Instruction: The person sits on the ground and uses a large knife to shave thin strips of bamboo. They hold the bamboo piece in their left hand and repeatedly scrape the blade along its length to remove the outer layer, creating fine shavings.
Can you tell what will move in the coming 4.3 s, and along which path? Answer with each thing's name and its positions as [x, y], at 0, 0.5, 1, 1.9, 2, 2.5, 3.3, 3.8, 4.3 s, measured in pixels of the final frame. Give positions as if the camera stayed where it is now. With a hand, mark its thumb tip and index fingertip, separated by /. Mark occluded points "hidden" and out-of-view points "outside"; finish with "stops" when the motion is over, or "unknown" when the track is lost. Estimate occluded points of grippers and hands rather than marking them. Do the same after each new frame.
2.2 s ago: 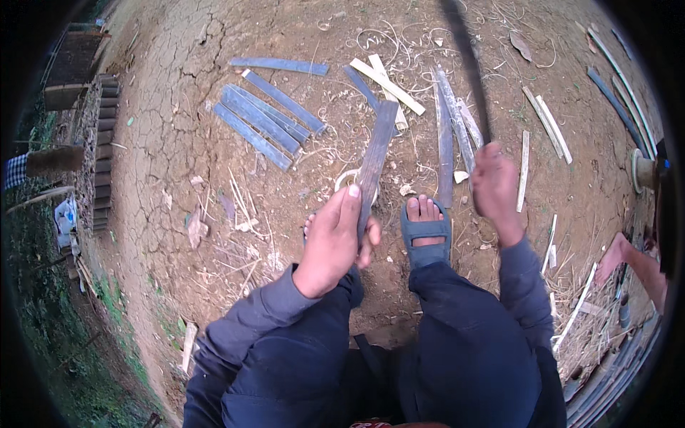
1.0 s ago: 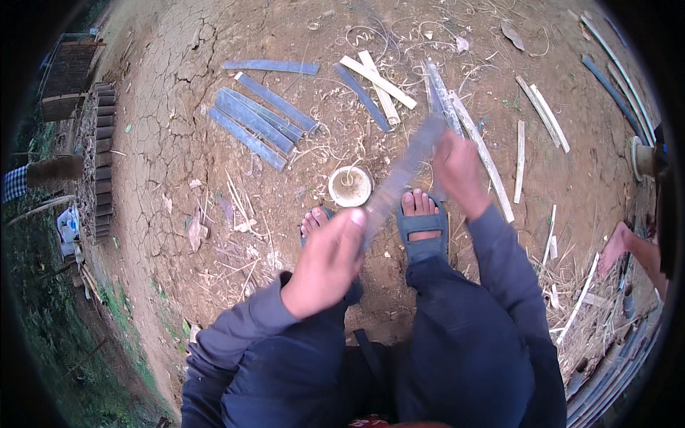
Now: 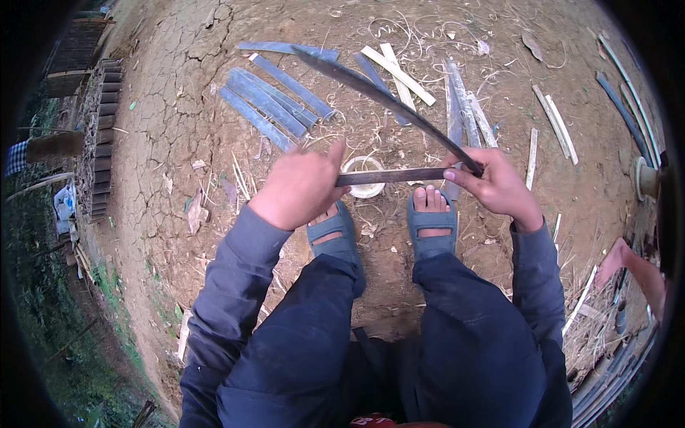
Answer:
large dark machete knife: [396, 105] [345, 176] [341, 194] [360, 163] [380, 141] [377, 134] [396, 126] [455, 100] [403, 117]
flat bamboo strip with one dark and one pale side: [377, 178] [380, 160] [395, 179] [380, 173] [375, 178] [369, 149] [395, 180] [422, 190] [331, 146]
left hand: [343, 191]/[338, 154] [374, 199]/[367, 203] [368, 211]/[358, 211] [360, 209]/[350, 211] [359, 211]/[349, 215] [364, 179]/[368, 191] [382, 210]/[387, 225] [391, 234]/[393, 245] [364, 162]/[373, 154]
right hand: [451, 174]/[448, 163] [403, 206]/[412, 198] [405, 205]/[412, 199] [425, 194]/[431, 196] [433, 178]/[435, 177] [419, 189]/[428, 194] [418, 186]/[423, 183] [453, 156]/[455, 162] [389, 199]/[409, 209]

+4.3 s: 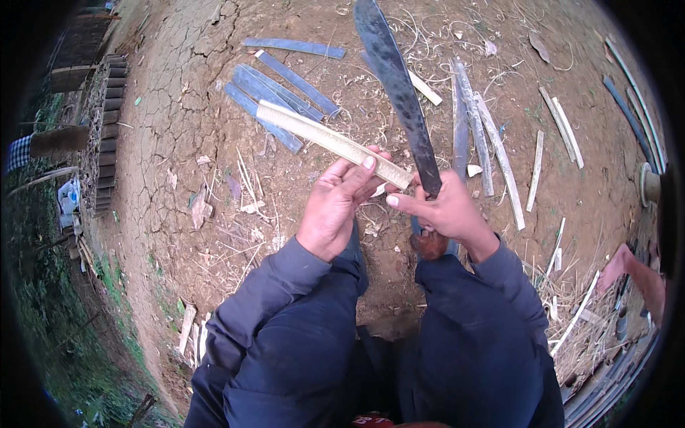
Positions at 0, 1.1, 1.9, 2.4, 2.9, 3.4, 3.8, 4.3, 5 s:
large dark machete knife: [410, 116] [407, 144] [392, 114] [435, 108] [338, 172] [348, 156] [396, 131] [430, 108] [395, 139]
flat bamboo strip with one dark and one pale side: [337, 143] [398, 173] [388, 175] [388, 159] [383, 159] [379, 157] [379, 168] [385, 159] [386, 169]
left hand: [369, 161]/[379, 153] [386, 187]/[396, 202] [376, 197]/[382, 209] [377, 186]/[383, 192] [372, 196]/[373, 213] [368, 196]/[370, 214] [366, 203]/[365, 219] [360, 177]/[388, 201] [375, 176]/[378, 189]
right hand: [394, 198]/[414, 209] [415, 177]/[431, 186] [432, 151]/[443, 165] [454, 154]/[451, 179] [386, 194]/[412, 193] [392, 187]/[420, 189] [425, 163]/[434, 173] [446, 155]/[439, 190] [412, 190]/[420, 203]

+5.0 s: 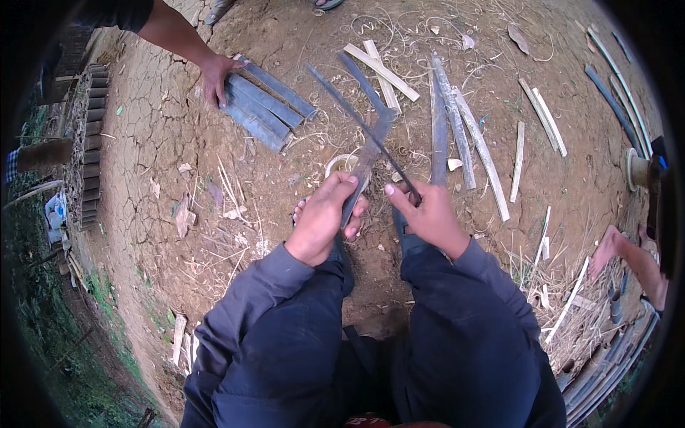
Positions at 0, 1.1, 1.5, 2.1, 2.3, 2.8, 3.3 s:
large dark machete knife: [372, 137] [418, 103] [329, 162] [314, 178] [387, 111] [407, 106] [339, 154]
flat bamboo strip with one dark and one pale side: [364, 168] [380, 193] [379, 162] [382, 168] [374, 171] [388, 163] [367, 159]
left hand: [353, 175]/[357, 188] [359, 210]/[349, 191] [366, 179]/[379, 191] [363, 199]/[373, 216] [358, 198]/[368, 218] [361, 183]/[381, 209] [349, 180]/[368, 201]
right hand: [391, 188]/[401, 201] [425, 171]/[432, 170] [384, 199]/[400, 198] [383, 200]/[404, 200] [400, 166]/[414, 180] [432, 149]/[431, 177] [386, 190]/[411, 197]

